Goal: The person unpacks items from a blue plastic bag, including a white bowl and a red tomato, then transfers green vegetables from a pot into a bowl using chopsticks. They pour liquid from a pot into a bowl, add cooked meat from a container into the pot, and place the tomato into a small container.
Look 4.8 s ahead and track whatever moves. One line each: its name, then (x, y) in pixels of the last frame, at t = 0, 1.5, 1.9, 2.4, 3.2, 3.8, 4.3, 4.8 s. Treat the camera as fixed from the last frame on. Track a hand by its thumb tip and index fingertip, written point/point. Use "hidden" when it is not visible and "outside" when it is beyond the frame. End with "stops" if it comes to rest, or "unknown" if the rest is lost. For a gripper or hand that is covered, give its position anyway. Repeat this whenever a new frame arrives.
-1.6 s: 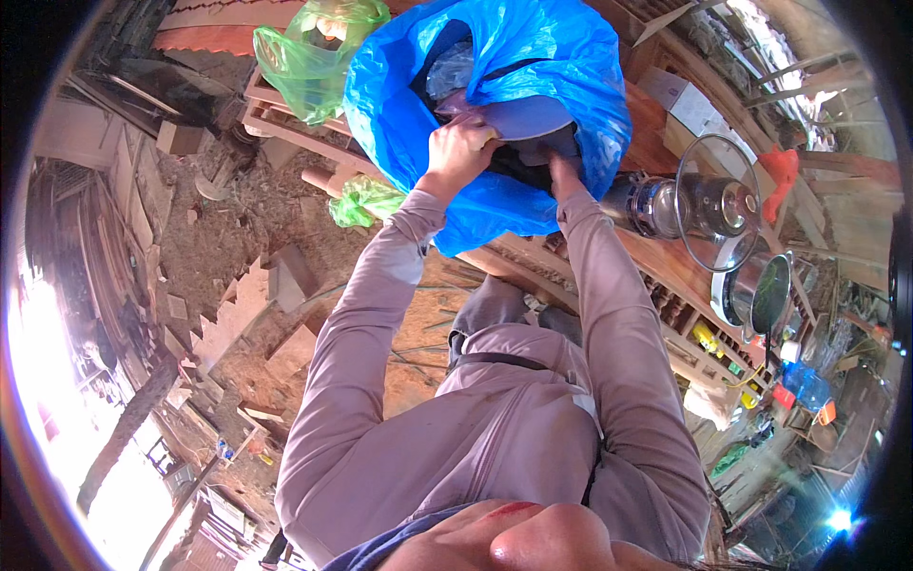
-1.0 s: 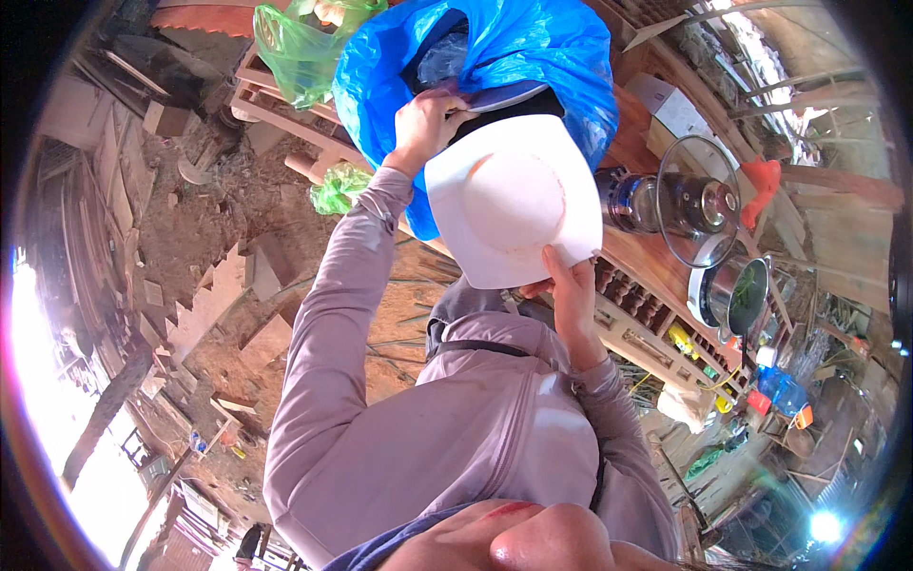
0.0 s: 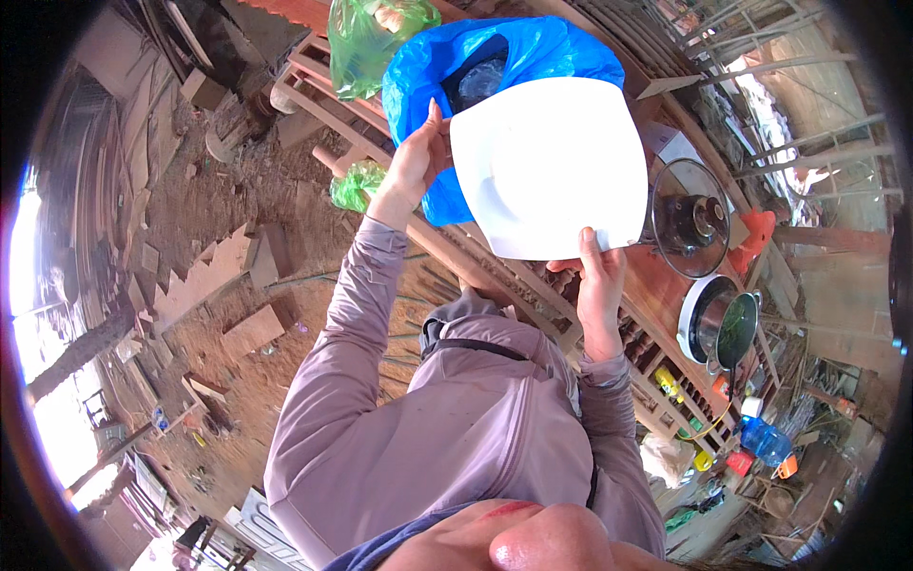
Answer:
blue plastic bag: (478, 71) (502, 105) (507, 102) (505, 97) (516, 101) (509, 111) (504, 100) (522, 89)
white square plate: (549, 168) (534, 181) (536, 142) (536, 133) (538, 96) stops
clear plastic bag of meat: (481, 81) (481, 81) (490, 93) (501, 107) (516, 102) (519, 102) (505, 92) (525, 90)
left hand: (428, 105)/(472, 116) (471, 131)/(483, 102) (496, 132)/(490, 118) (497, 117)/(495, 109) (539, 135)/(540, 125) (470, 93)/(475, 83) (480, 101)/(484, 89) (481, 101)/(479, 82)
right hand: (589, 229)/(575, 231) (550, 237)/(540, 240) (549, 204)/(541, 204) (542, 182)/(538, 184) (548, 153)/(551, 150) (564, 112)/(574, 102) (543, 88)/(559, 80) (667, 39)/(647, 24)

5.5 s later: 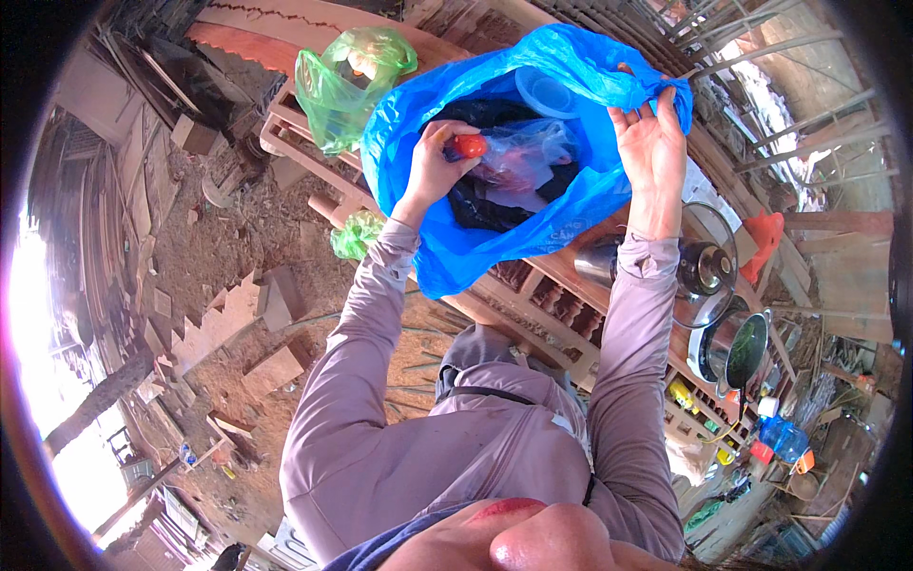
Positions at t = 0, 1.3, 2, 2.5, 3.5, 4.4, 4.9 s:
blue plastic bag: (516, 154) (506, 144) (497, 156) (509, 150) stops
small red-capped bottle: (466, 146) (485, 196) (439, 246) hidden hidden hidden hidden
clear plastic bowl: (549, 90) hidden (542, 135) (506, 163) (682, 314) stops
black chopsticks: (742, 398) (742, 398) (742, 398) (742, 398) (742, 398) (768, 361) (752, 401)
left hand: (476, 158)/(473, 131) (497, 210)/(484, 182) (458, 254)/(440, 228) (460, 163)/(452, 141) (501, 367)/(495, 370) (587, 386)/(585, 374) (611, 353)/(609, 337)
right hand: (674, 91)/(653, 73) (533, 163)/(541, 163) (538, 101)/(551, 90) (504, 202)/(509, 192) (646, 333)/(658, 323) (770, 344)/(758, 345) (758, 381)/(756, 372)

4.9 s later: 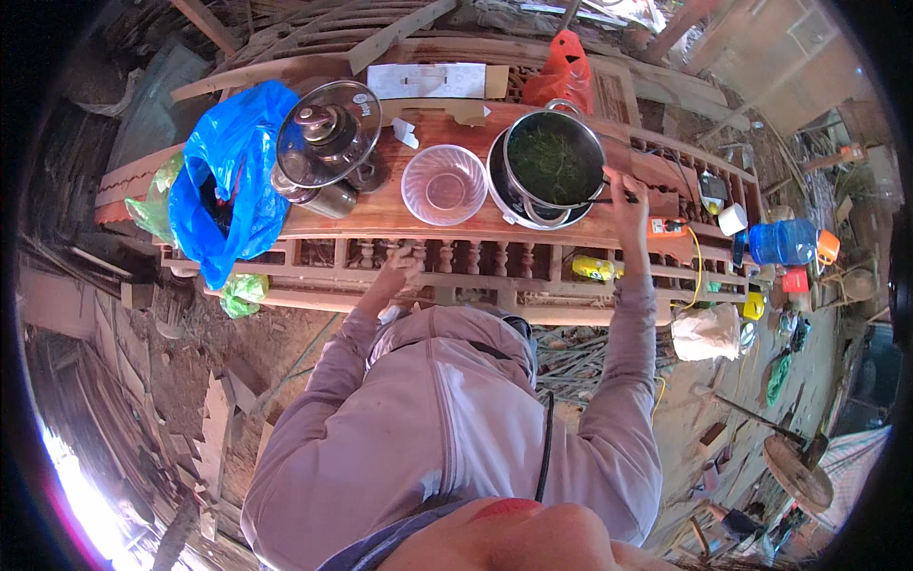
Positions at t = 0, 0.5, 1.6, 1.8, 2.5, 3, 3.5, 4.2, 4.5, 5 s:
clear plastic bowl: (444, 186) (440, 184) (448, 190) (451, 181) (471, 120) (495, 109) (540, 137) (499, 145) (452, 152) (433, 174)
black chopsticks: (606, 197) (581, 148) (592, 169) (596, 175) (642, 168) (637, 165) (621, 145) (586, 173) (615, 162) (576, 181)
cooked green vegetables: (549, 163) (549, 163) (535, 153) (536, 154) (576, 129) (575, 129) (546, 101) (492, 149) (450, 160) (430, 181)
left hand: (417, 266)/(413, 254) (415, 214)/(422, 208) (420, 219)/(425, 214) (427, 214)/(424, 198) (478, 169)/(434, 123) (502, 159)/(452, 111) (519, 154)/(514, 135) (460, 182)/(465, 167) (421, 194)/(427, 179) (403, 214)/(409, 199)
right hand: (611, 174)/(604, 167) (581, 135)/(574, 126) (613, 157)/(614, 151) (621, 168)/(624, 159) (672, 176)/(679, 163) (668, 175)/(675, 164) (654, 152)/(658, 139) (597, 168)/(587, 161) (639, 151)/(627, 153) (580, 159)/(579, 162)

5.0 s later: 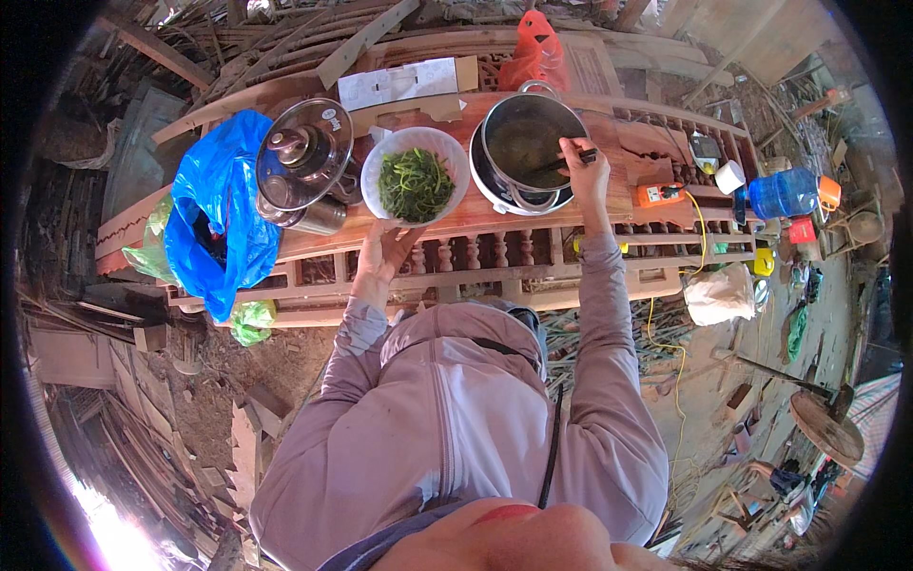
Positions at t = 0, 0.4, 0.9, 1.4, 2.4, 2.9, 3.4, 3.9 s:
black chopsticks: (562, 163) (577, 138) (439, 207) (451, 209) (430, 242) (415, 296) (398, 257) (413, 271)
left hand: (393, 220)/(399, 205) (406, 211)/(411, 199) (410, 202)/(413, 197) (405, 199)/(406, 196) (319, 278)/(317, 270) (279, 268)/(270, 254) (234, 264)/(231, 260) (250, 230)/(249, 212)
right hand: (564, 140)/(564, 143) (623, 128)/(611, 130) (448, 211)/(439, 199) (466, 262)/(458, 247) (440, 294)/(450, 287) (403, 290)/(412, 286) (387, 244)/(394, 240) (399, 253)/(408, 251)

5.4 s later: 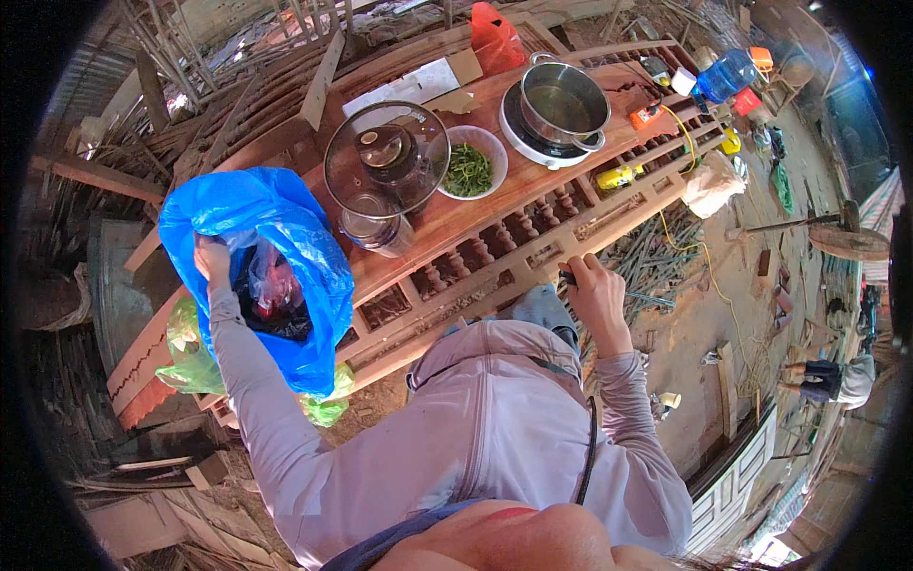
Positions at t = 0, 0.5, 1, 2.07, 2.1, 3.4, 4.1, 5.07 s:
clear plastic bowl: hidden (201, 338) (428, 356) (686, 221) (677, 202) (604, 102) (608, 89) (644, 70)
black chopsticks: (566, 276) (576, 256) (558, 256) (704, 216) (700, 203) (602, 166) (605, 156) (643, 139)
steel two-handled pot: (564, 103) (564, 103) (564, 103) (564, 103) (564, 103) (541, 119) (557, 112) (587, 91)
round white and black electric cooker: (542, 131) (542, 131) (542, 131) (542, 131) (542, 131) (558, 142) (570, 129) (589, 96)
left hand: (209, 238)/(205, 232) (167, 358)/(164, 359) (413, 419)/(396, 419) (538, 284)/(513, 266) (546, 271)/(522, 254) (488, 187)/(474, 182) (511, 198)/(503, 192) (542, 151)/(526, 144)
right hand: (570, 275)/(573, 269) (581, 256)/(578, 247) (536, 267)/(531, 252) (705, 226)/(708, 228) (700, 212)/(703, 213) (603, 131)/(602, 134) (607, 118)/(608, 120) (648, 100)/(647, 104)

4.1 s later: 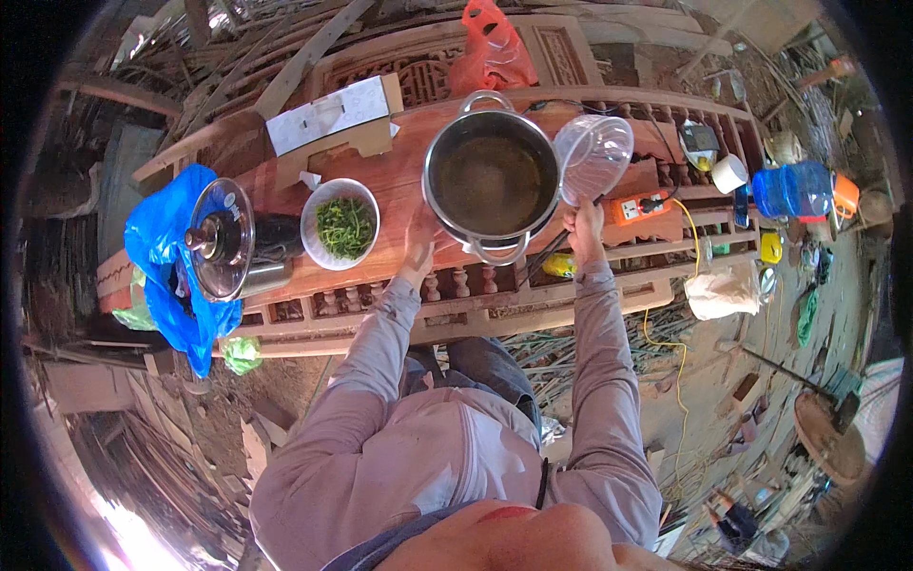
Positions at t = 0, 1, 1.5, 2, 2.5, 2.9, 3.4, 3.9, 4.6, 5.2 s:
clear plastic bowl: (340, 224) (340, 224) (340, 223) (339, 231) (337, 246) stops
clear plastic bowl: (592, 158) (658, 148) (436, 202) (417, 163) (383, 171) stops
black chopsticks: (553, 243) (619, 238) (505, 303) (467, 262) (423, 227) (590, 97) (546, 67) (500, 23) (471, 7) (451, 9)
cooked green vegetables: (344, 228) (344, 228) (345, 226) (345, 234) (342, 247) stops
steel two-handled pot: (491, 176) (528, 165) (534, 163) (534, 163) (534, 163) (532, 162) (539, 160) (501, 127) (485, 108) (477, 109)
round white and black electric cooker: (489, 208) (466, 199) (442, 211) stops
left hand: (426, 249)/(426, 238) (467, 215)/(460, 197) (358, 254)/(345, 249) (354, 269)/(343, 254) (380, 290)/(380, 281) (548, 233)/(558, 232) (531, 232)/(544, 230) (469, 213)/(488, 208) (447, 192)/(468, 186) (447, 192)/(469, 187)
right hand: (580, 194)/(582, 197) (651, 190)/(647, 194) (488, 230)/(489, 208) (436, 186)/(450, 190) (408, 232)/(428, 243) (575, 102)/(592, 94) (529, 80)/(550, 79) (489, 44)/(505, 43) (465, 32)/(479, 27) (452, 34)/(472, 28)

